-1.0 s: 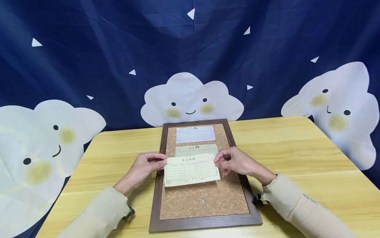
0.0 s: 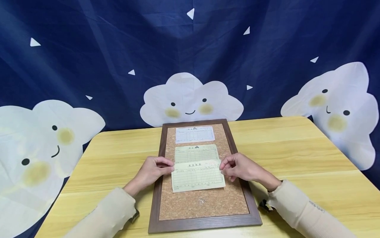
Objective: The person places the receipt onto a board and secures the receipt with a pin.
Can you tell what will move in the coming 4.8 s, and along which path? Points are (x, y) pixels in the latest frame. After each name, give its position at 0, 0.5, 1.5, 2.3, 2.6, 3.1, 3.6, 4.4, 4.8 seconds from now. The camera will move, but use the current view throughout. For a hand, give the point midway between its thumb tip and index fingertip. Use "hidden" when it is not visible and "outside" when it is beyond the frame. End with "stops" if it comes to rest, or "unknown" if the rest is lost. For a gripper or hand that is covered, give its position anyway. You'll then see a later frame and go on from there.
left hand: (172, 168) (173, 170) (175, 174) stops
right hand: (221, 173) (222, 177) (224, 179) (218, 177) (218, 177) (222, 177) (241, 169) (258, 170) (267, 175)

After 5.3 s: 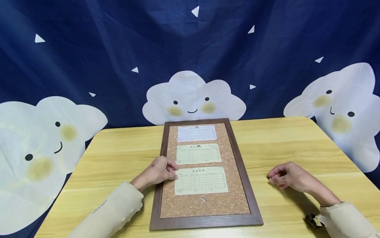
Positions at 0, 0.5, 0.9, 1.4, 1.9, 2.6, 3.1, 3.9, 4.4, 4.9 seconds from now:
small metal pin: (268, 178) (268, 179) (267, 176) (265, 173) (263, 170) (250, 168) (244, 167) (236, 164) (231, 161) (225, 161)
right hand: (271, 181) (270, 181) (270, 182) (270, 179) (266, 174) (252, 169) (245, 168) (236, 165) (232, 161) (226, 161)

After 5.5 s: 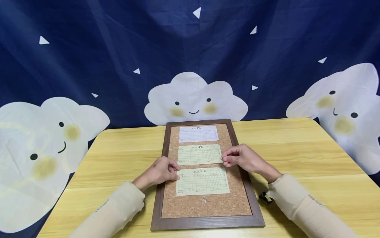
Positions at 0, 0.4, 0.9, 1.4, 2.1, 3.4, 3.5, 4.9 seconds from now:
small metal pin: (222, 160) (219, 159) (215, 160) (211, 162) (205, 163) (197, 169) stops
right hand: (223, 160) (220, 160) (215, 160) (211, 161) (205, 164) (197, 169) stops

